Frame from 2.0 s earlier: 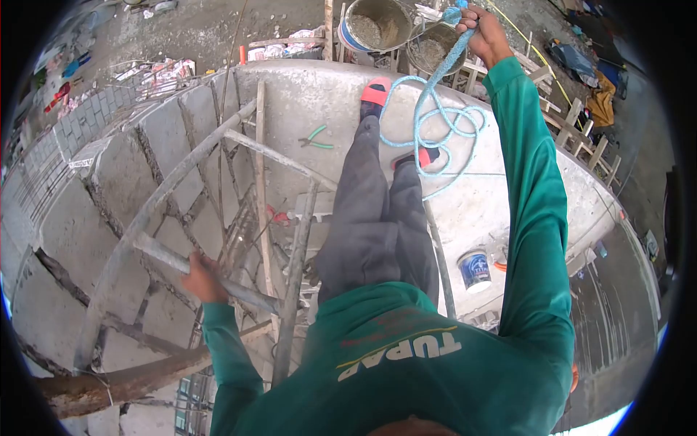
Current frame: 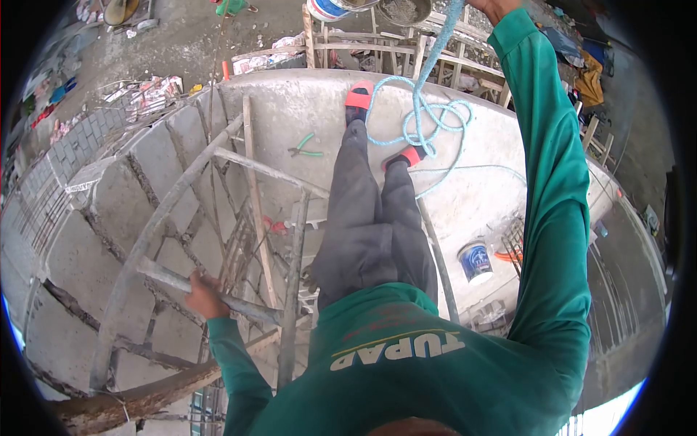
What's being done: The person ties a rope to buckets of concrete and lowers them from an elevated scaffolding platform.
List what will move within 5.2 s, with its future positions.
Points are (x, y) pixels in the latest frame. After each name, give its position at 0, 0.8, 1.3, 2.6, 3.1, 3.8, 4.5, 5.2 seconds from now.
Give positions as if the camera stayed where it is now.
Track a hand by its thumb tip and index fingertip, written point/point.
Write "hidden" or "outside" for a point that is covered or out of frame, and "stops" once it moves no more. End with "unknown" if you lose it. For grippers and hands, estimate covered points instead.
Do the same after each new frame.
light blue rope: hidden (428, 101) (437, 96) (418, 90) (394, 102) (415, 90) (436, 70) outside
white bucket with blue label: hidden (413, 28) (371, 35) (358, 29) (359, 22) (359, 13) (365, 11) (349, 5)
cement-stained bucket: hidden (368, 31) (374, 60) (347, 26) (352, 28) (357, 30) (365, 29) (347, 23)

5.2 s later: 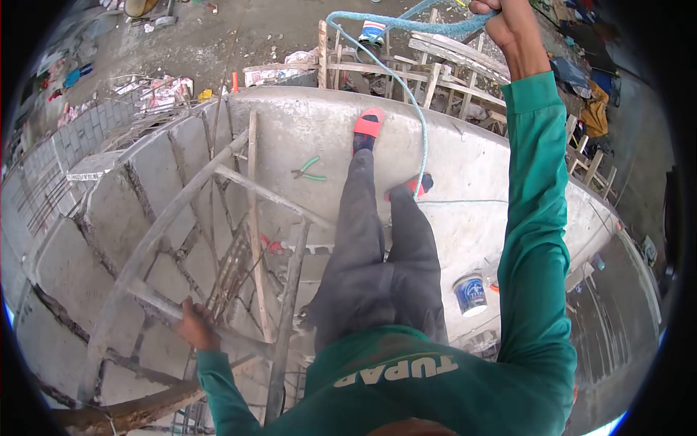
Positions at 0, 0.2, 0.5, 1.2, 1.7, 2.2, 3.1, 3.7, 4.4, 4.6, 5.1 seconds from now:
light blue rope: (405, 26) (375, 61) (385, 51) (409, 30) (402, 118) (405, 118) (406, 129) (422, 147) (413, 159) (415, 160) (419, 169)
white bucket with blue label: (372, 33) (364, 19) (359, 15) (347, 7) (348, 37) (352, 39) (357, 50) (399, 56) (415, 61) (413, 61) hidden
cement-stained bucket: (368, 52) (363, 41) (358, 37) (346, 31) (348, 47) (350, 51) hidden hidden (429, 69) (427, 70) hidden

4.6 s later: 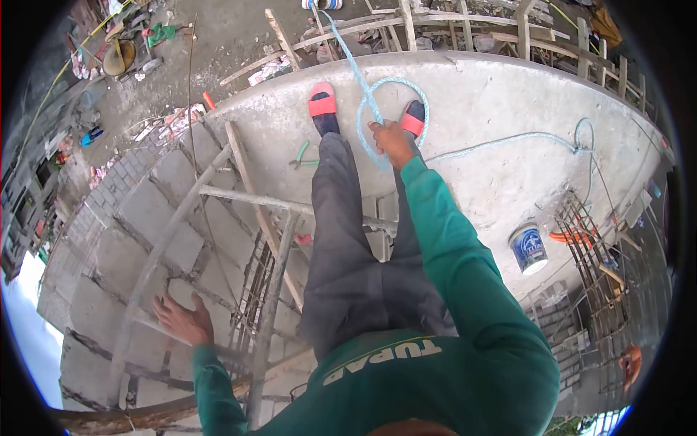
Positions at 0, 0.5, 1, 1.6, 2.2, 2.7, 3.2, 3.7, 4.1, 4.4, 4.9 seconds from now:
light blue rope: (375, 111) (388, 121) (386, 117) (372, 120) (379, 139) (401, 145) (400, 140) (345, 88) (335, 95) (339, 86) (351, 77)
white bucket with blue label: (311, 3) hidden hidden (321, 36) (342, 94) outside stops
cement-stained bucket: (332, 3) hidden hidden (336, 38) (358, 100) (388, 113) hidden hidden hidden hidden hidden
left hand: (192, 296)/(164, 289) (295, 259)/(288, 263) (292, 253)/(288, 258) (289, 253)/(285, 254) (297, 252)/(291, 256) (295, 254)/(290, 255) (368, 127)/(352, 114) (421, 117)/(416, 106) (414, 112)/(412, 105) (385, 89)/(394, 91) (389, 111)/(400, 99)
right hand: (370, 124)/(373, 134) (383, 127)/(384, 134) (383, 124)/(382, 130) (376, 83)/(374, 87) (382, 100)/(379, 102) (412, 108)/(409, 109) (423, 94)/(421, 97) (376, 102)/(370, 99) (362, 119)/(365, 111) (369, 114)/(372, 104) (399, 127)/(401, 113)

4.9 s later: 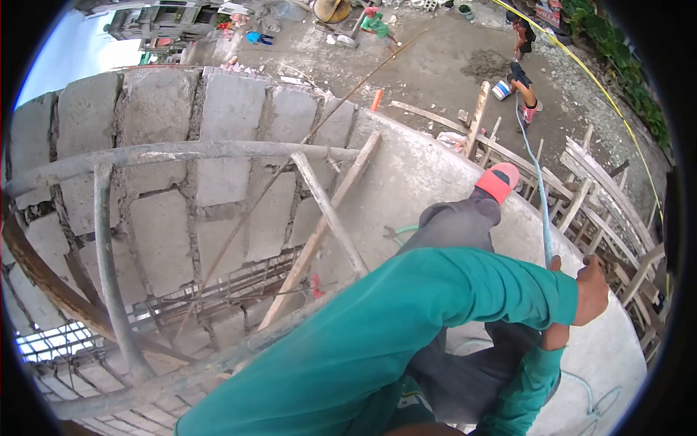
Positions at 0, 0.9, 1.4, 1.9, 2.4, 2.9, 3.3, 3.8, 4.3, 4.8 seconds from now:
light blue rope: (544, 213) (536, 197) (540, 214) (538, 214) (545, 223) (545, 228) stops
left hand: (559, 283)/(578, 281) (576, 303)/(588, 292) (570, 303)/(586, 292) (565, 299)/(582, 290) (577, 302)/(581, 292) (573, 302)/(581, 291) (573, 303)/(579, 293) stops
right hand: (540, 303)/(551, 291) (530, 299)/(545, 283) (532, 313)/(552, 294) (526, 314)/(549, 290) (531, 286)/(544, 261) (526, 284)/(536, 271) (523, 286)/(538, 266) stops

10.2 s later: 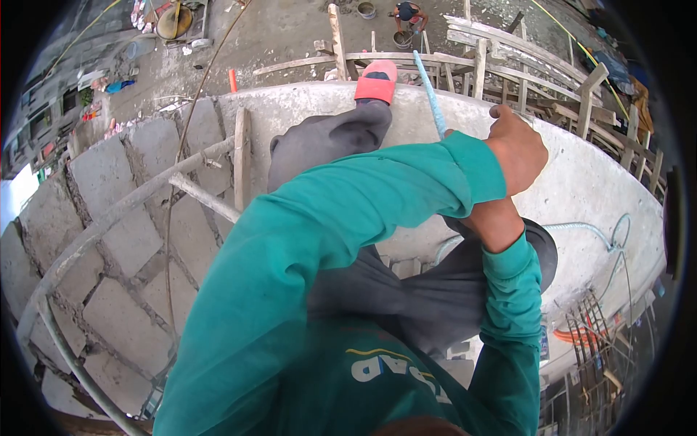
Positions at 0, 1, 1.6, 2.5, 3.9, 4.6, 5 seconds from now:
light blue rope: (433, 104) (446, 87) (501, 166) (527, 298) (545, 326) hidden (518, 326)
bucket filled with concrete: (402, 38) (402, 38) (402, 38) (402, 38) hidden hidden (527, 20)
left hand: (516, 166)/(519, 153) (519, 163)/(527, 150) (505, 106)/(492, 125) (540, 195)/(538, 232) outside unknown
right hand: (439, 175)/(442, 137) (449, 166)/(461, 147) (550, 272)/(555, 240) (592, 238)/(560, 237) (539, 94)/(512, 121) (610, 345)/(541, 356) (550, 183)/(559, 209)

